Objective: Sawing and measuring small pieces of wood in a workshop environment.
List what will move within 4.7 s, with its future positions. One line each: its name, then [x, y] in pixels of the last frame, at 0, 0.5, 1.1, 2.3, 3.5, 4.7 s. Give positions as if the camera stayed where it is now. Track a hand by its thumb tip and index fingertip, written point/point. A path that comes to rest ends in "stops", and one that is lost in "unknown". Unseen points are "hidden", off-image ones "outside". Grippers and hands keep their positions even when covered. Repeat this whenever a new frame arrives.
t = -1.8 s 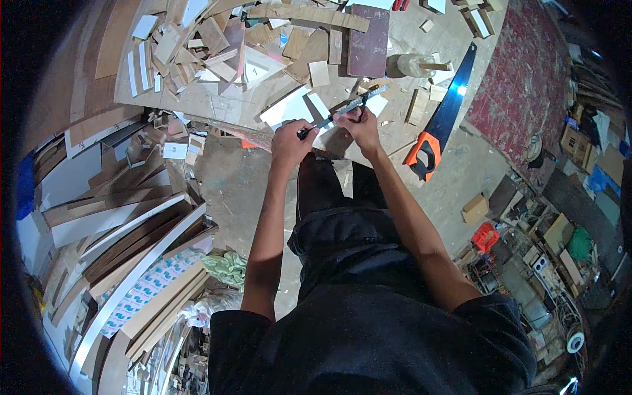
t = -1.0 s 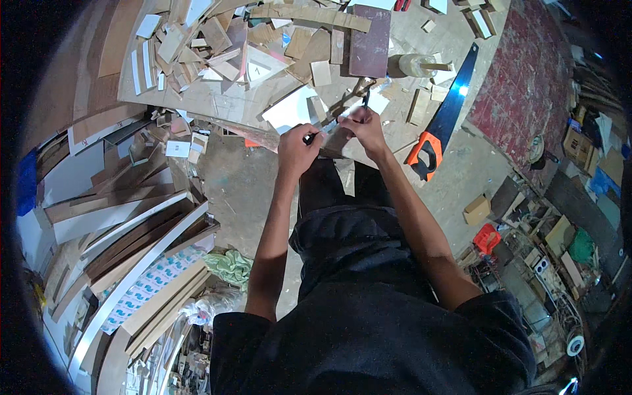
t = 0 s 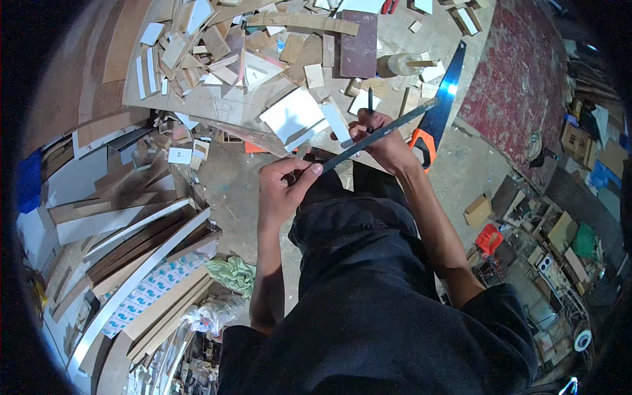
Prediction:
hacksaw blade with wrapped grip: [359, 146] [395, 139] [427, 147] [455, 151] [458, 168] [378, 138]
black pen: [370, 105] [414, 117] [437, 112] [510, 120] [513, 133] [399, 124]
small white-faced wood strip: [336, 121] [376, 130] [402, 153] [421, 171] [430, 186] [366, 138]
left hand: [317, 167]/[313, 169] [350, 164]/[341, 169] [402, 158]/[399, 142] [436, 179]/[421, 152] [446, 189]/[430, 164] [374, 145]/[371, 141]
right hand: [352, 138]/[360, 122] [399, 151]/[407, 140] [420, 158]/[417, 148] [465, 151]/[493, 149] [468, 159]/[495, 161] [382, 135]/[396, 136]

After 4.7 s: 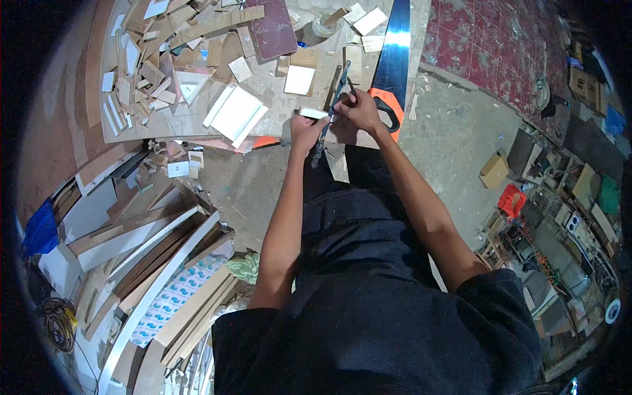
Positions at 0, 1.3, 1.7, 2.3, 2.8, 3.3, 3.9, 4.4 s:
black pen: [352, 89] [346, 88] [351, 89] [364, 106] [367, 133] [362, 131] [347, 126] [347, 125]
right hand: [335, 106]/[351, 103] [330, 102]/[346, 102] [331, 102]/[346, 104] [359, 97]/[362, 109] [360, 125]/[360, 121] [348, 119]/[343, 123] [337, 123]/[338, 119] [338, 120]/[338, 119]

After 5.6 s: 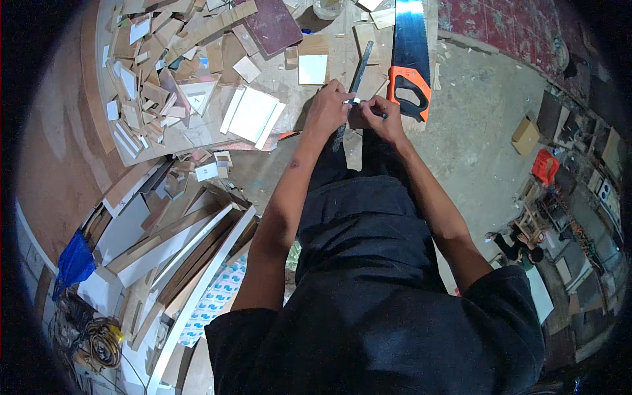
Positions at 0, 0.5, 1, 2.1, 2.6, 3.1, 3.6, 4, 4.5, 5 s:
hacksaw blade with wrapped grip: [354, 91] [354, 90] [354, 91] [354, 92] [356, 91] [354, 92] [355, 92] [354, 92] [341, 91] [335, 106]
black pen: [374, 111] [377, 104] [374, 109] [374, 105] [388, 114] [375, 107] [370, 116] [402, 93] [392, 94] [345, 70]
small white-faced wood strip: [350, 100] [350, 100] [349, 101] [348, 101] [353, 100] [350, 102] [352, 102] [349, 101] [337, 99] [335, 98]
left hand: [348, 106]/[354, 95] [348, 107]/[355, 95] [348, 107]/[355, 95] [347, 107]/[354, 95] [349, 106]/[356, 96] [349, 108]/[355, 96] [347, 107]/[355, 97] [350, 115]/[353, 99] [337, 116]/[337, 98] [329, 123]/[330, 107]
right hand: [362, 106]/[365, 108] [364, 100]/[368, 101] [363, 104]/[365, 106] [362, 102]/[366, 103] [369, 107]/[374, 113] [362, 102]/[366, 105] [360, 110]/[364, 113] [390, 90]/[394, 89] [383, 91]/[385, 81] [357, 98]/[354, 99]

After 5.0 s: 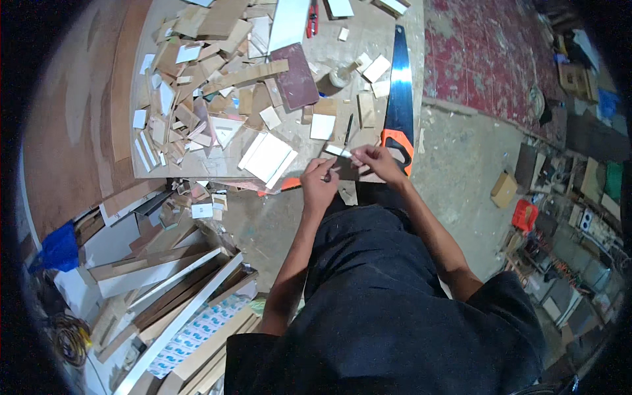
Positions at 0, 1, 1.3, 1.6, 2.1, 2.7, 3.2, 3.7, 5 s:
hacksaw blade with wrapped grip: [338, 158] [352, 119] [352, 119] [352, 119] [352, 119] [349, 120] [343, 121] [345, 124] [348, 116]
small white-faced wood strip: [339, 152] [342, 147] [342, 151] [354, 165] [389, 176] [353, 207] [349, 210] [357, 204] [354, 200]
left hand: [333, 170]/[336, 157] outside [322, 242]/[315, 243] [343, 181]/[344, 187] [399, 181]/[390, 172] [364, 212]/[355, 215] [358, 216]/[352, 217] [367, 211]/[360, 212] [363, 207]/[356, 209]
right hand: [357, 153]/[354, 154] [355, 147]/[359, 140] [356, 161]/[355, 148] [373, 167]/[367, 157] [401, 179]/[390, 169] [376, 111]/[370, 106] [362, 119]/[358, 113] [361, 110]/[352, 105] [395, 164]/[395, 154]

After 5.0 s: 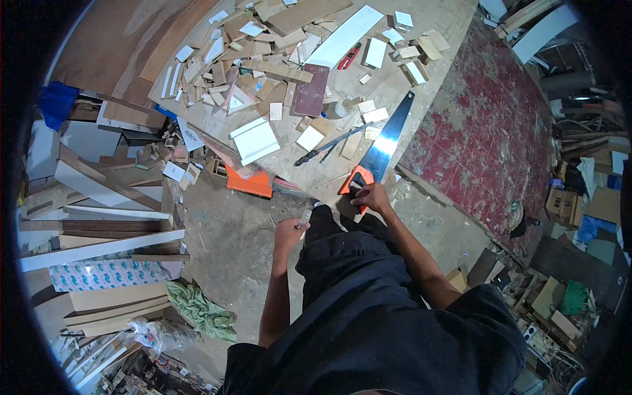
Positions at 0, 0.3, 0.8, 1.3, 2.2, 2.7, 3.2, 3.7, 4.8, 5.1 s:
small white-faced wood strip: [305, 218] [303, 213] [311, 207] [335, 183] [348, 192] [331, 189] [328, 195] [331, 203] [380, 168] [387, 171]
hand saw with orange handle: [379, 153] [379, 153] [379, 153] [379, 153] [379, 153] [379, 153] [380, 154] [388, 159] [397, 174] [400, 169]
left hand: [310, 225]/[303, 225] [308, 219]/[301, 217] [315, 214]/[308, 212] [341, 184]/[336, 176] [346, 195]/[344, 193] [326, 194]/[319, 188] [328, 201]/[321, 192] [323, 208]/[323, 201] [378, 166]/[380, 160] [386, 152]/[390, 144]
right hand: [354, 202]/[358, 194] [353, 200]/[356, 195] [349, 196]/[354, 198] [365, 176]/[357, 177] [357, 190]/[351, 186] [355, 197]/[357, 195] [349, 197]/[355, 191] [357, 204]/[367, 195] [387, 175]/[387, 183] [384, 175]/[384, 180]

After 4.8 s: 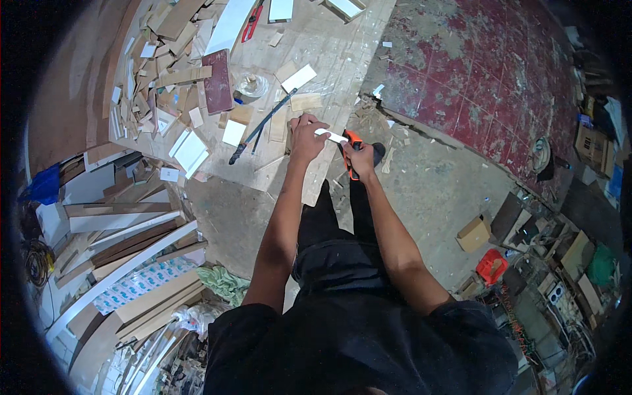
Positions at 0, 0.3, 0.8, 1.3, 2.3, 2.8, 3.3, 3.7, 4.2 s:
small white-faced wood strip: [331, 136] [338, 139] [340, 140] [343, 140] stops
hand saw with orange handle: [351, 140] [354, 133] [354, 134] [356, 133] [370, 139] [355, 127] [349, 124] stops
left hand: [327, 134]/[328, 127] [332, 115]/[336, 104] [345, 110]/[345, 98] [345, 113]/[351, 101] [349, 112]/[349, 101] [345, 112]/[349, 100] [344, 115]/[349, 101] [345, 118]/[349, 103] [345, 120]/[349, 103]
right hand: [343, 141]/[346, 150] [340, 141]/[342, 147] [341, 143]/[343, 149] [342, 143]/[345, 150] [386, 149]/[381, 163] [373, 145]/[365, 166] [363, 143]/[356, 163] [360, 147]/[353, 164] [357, 148]/[353, 165]

